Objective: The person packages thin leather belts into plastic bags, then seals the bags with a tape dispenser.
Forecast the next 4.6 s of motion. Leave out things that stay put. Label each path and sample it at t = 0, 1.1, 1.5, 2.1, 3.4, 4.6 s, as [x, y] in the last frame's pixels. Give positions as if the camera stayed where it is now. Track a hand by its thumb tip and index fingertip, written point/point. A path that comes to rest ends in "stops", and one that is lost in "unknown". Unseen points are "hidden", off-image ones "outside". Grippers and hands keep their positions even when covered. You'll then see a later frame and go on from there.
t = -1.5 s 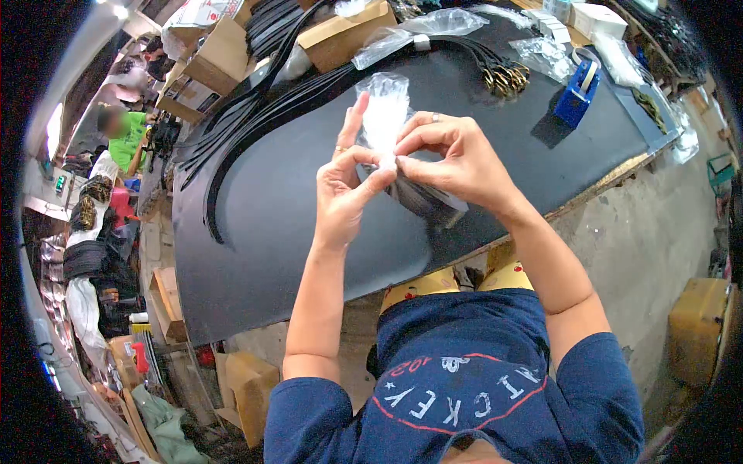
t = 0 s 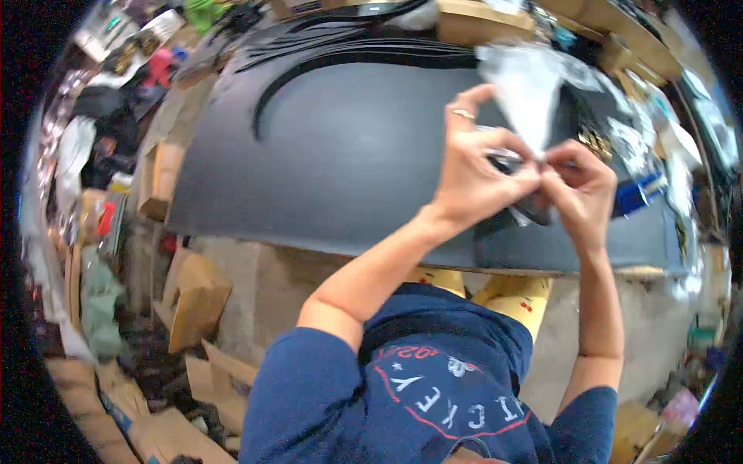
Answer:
small clear plastic bag with dark contents: [534, 160] [523, 164] [531, 164] [580, 170] [383, 158] [216, 117]
left hand: [528, 167]/[523, 156] [499, 147]/[501, 124] [526, 176]/[544, 147] [568, 181]/[579, 173] [411, 178]/[409, 167] [266, 84]/[248, 83]
right hand: [543, 169]/[543, 167] [514, 176]/[523, 173] [535, 159]/[537, 160] [598, 173]/[593, 173] [410, 159]/[408, 149] [553, 162]/[569, 140]

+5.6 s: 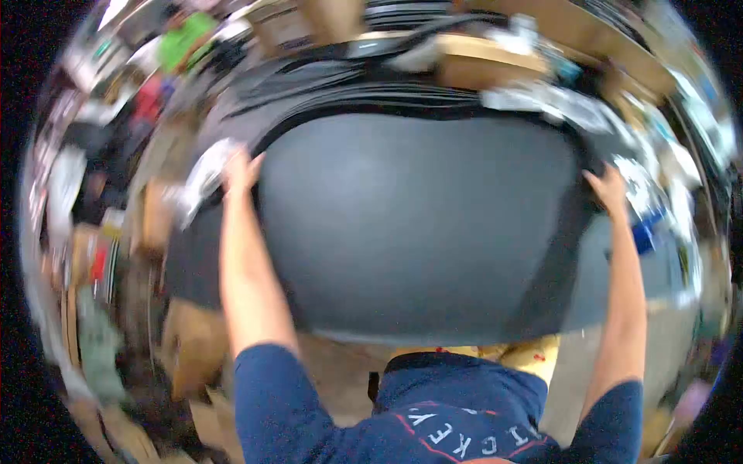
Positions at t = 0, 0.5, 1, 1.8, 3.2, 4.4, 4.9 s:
bundle of black belts with gold buckles: [424, 102] [414, 93] [400, 155] [401, 156] [390, 168] [397, 172] [404, 197]
large clear plastic bag: [548, 107] [548, 107] [548, 107] [548, 107] [524, 165] [514, 159] [547, 148]
left hand: [261, 157]/[244, 153] [256, 172]/[245, 164] [207, 217]/[191, 202] [546, 185]/[554, 167] [506, 158]/[500, 149] [507, 205]/[505, 187] [534, 201]/[537, 187]
right hand: [586, 173]/[599, 164] [589, 179]/[603, 172] [593, 238]/[616, 215] [605, 222]/[622, 204] [577, 231]/[583, 219] [519, 186]/[526, 186] [547, 204]/[558, 201]

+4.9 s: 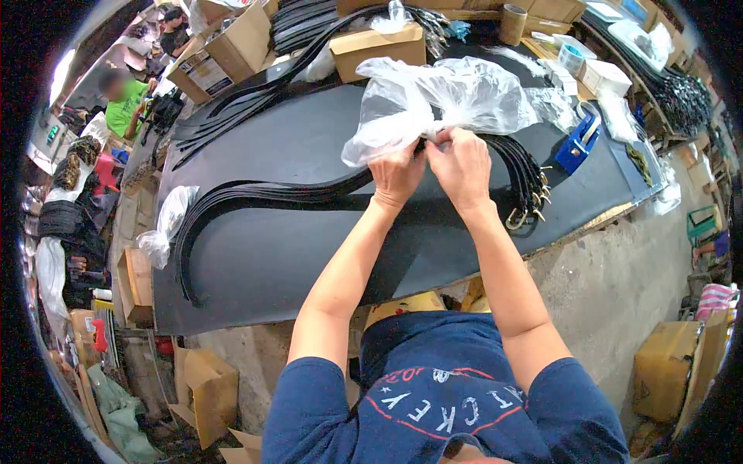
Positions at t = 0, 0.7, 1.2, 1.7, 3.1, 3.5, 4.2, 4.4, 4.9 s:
bundle of black belts with gold buckles: [337, 189] [335, 198] [326, 189] [331, 193] [332, 195] [335, 190] [334, 192] [336, 193] [348, 160]
large clear plastic bag: [435, 102] [424, 104] [407, 128] [419, 129] [443, 127] [435, 128] [487, 94] [478, 107] [480, 129]
left hand: [422, 147]/[418, 133] [421, 142]/[422, 124] [418, 138]/[414, 129] [412, 133]/[406, 126] [421, 147]/[416, 132] [411, 140]/[411, 123] [426, 133]/[421, 110] [421, 138]/[417, 120] [455, 136]/[444, 109]
right hand: [428, 143]/[440, 138] [432, 138]/[426, 147] [434, 168]/[433, 161] [444, 180]/[437, 168] [445, 161]/[448, 156] [435, 171]/[436, 165] [510, 66]/[503, 64] [496, 85]/[491, 85] [490, 120]/[487, 114]

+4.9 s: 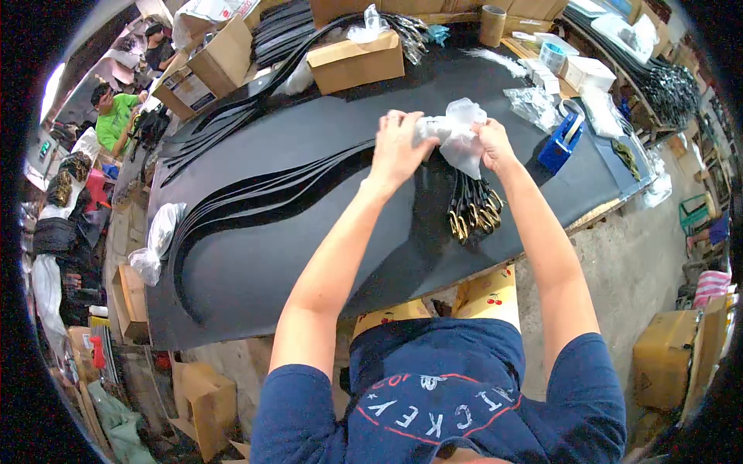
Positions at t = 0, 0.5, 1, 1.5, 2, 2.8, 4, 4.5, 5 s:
bundle of black belts with gold buckles: [325, 174] [337, 162] [324, 152] [333, 141] [306, 150] [322, 144] stops
large clear plastic bag: [457, 135] [450, 133] [398, 126] [354, 152] [347, 171] [137, 251] [442, 156] [420, 157] [458, 150]
left hand: [431, 144]/[419, 117] [418, 138]/[422, 125] [365, 128]/[370, 123] [314, 153]/[315, 148] [313, 186]/[319, 179] [155, 262]/[143, 254] [265, 74]/[296, 76] [307, 145]/[325, 133] [295, 89]/[314, 83]
right hand: [469, 125]/[466, 119] [451, 139]/[425, 121] [466, 96]/[466, 94] [441, 168]/[455, 132] [443, 178]/[468, 131] [361, 214]/[371, 119] [603, 164]/[571, 128] [492, 128]/[476, 123] [598, 118]/[578, 117]

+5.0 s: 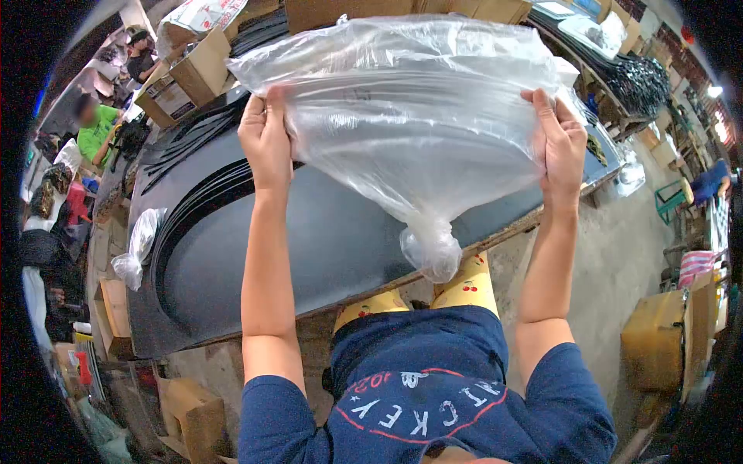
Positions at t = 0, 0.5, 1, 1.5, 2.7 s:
large clear plastic bag: [412, 128] [479, 145] [628, 216] [621, 204] [543, 199]
left hand: [273, 83]/[289, 79] [382, 143]/[387, 140] [407, 156]/[411, 149] [520, 158]/[514, 163] [528, 174]/[528, 147]
right hand: [540, 91]/[523, 94] [588, 120]/[574, 113] [712, 230]/[711, 222] [567, 209]/[565, 187] [581, 174]/[590, 178]

